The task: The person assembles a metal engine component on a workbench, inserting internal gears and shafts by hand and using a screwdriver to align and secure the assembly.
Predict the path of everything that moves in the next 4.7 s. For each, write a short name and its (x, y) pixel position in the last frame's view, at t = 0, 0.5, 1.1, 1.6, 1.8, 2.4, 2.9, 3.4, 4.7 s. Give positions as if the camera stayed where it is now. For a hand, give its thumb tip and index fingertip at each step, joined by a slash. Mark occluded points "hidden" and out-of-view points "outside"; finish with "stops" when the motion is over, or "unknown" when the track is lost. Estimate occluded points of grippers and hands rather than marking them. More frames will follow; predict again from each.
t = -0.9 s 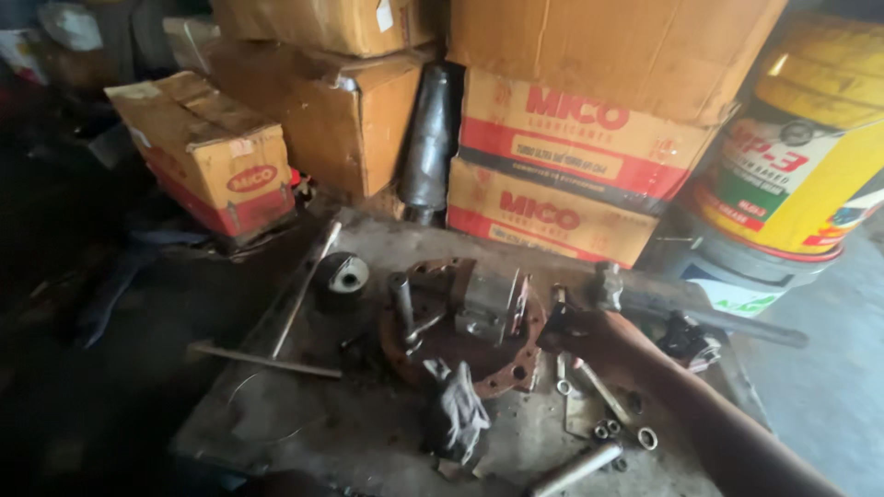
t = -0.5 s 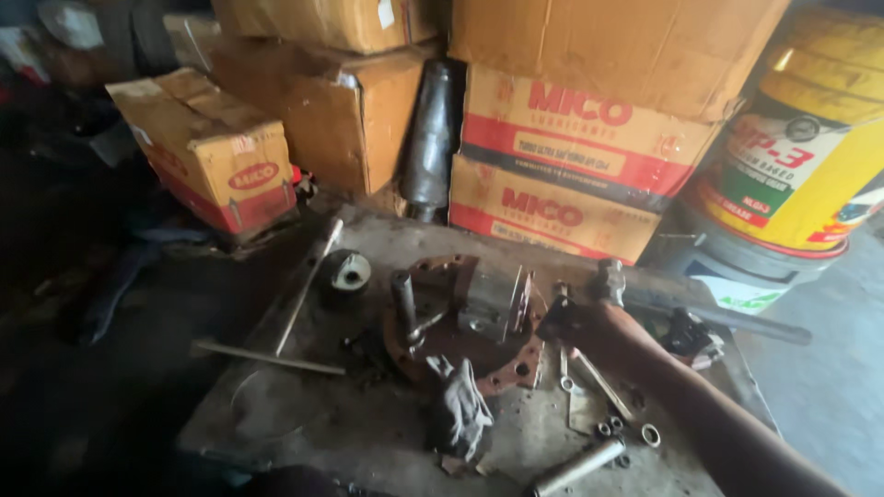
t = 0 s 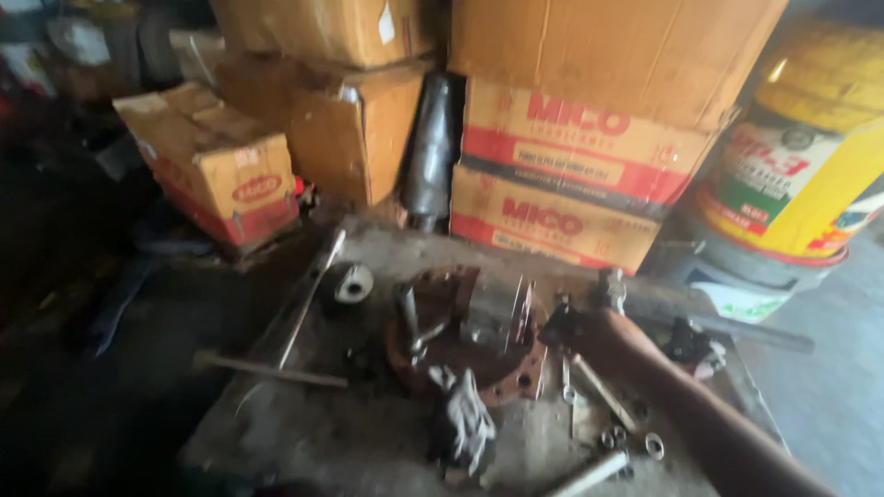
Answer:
small dark scraper tool: (554, 331) (556, 314) (533, 341) (542, 334) (552, 329) (558, 333) (543, 327) (536, 327) (539, 314)
right hand: (572, 339)/(539, 336) (559, 328)/(553, 315) (528, 357)/(529, 351) (538, 347)/(533, 344) (549, 342)/(542, 339) (555, 336)/(549, 340) (549, 344)/(545, 329) (537, 334)/(538, 333) (538, 326)/(534, 322)

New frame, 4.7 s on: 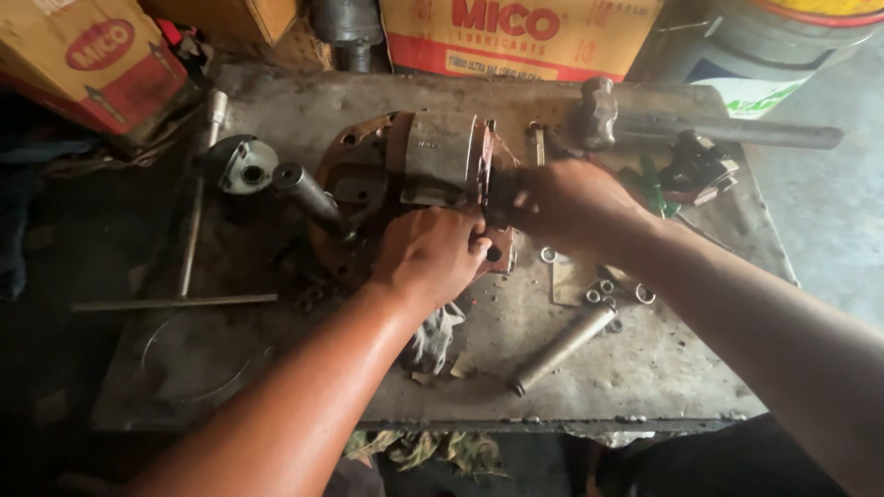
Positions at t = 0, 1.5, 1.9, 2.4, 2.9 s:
small dark scraper tool: (503, 193) (485, 235) stops
left hand: (483, 243)/(472, 236) (458, 262)/(448, 268) (457, 265)/(443, 277) (459, 264)/(451, 262) (454, 266)/(446, 266)
right hand: (502, 212)/(496, 204) (477, 250)/(475, 237) (495, 239)/(490, 227) (484, 246)/(486, 241) (467, 251)/(484, 240)

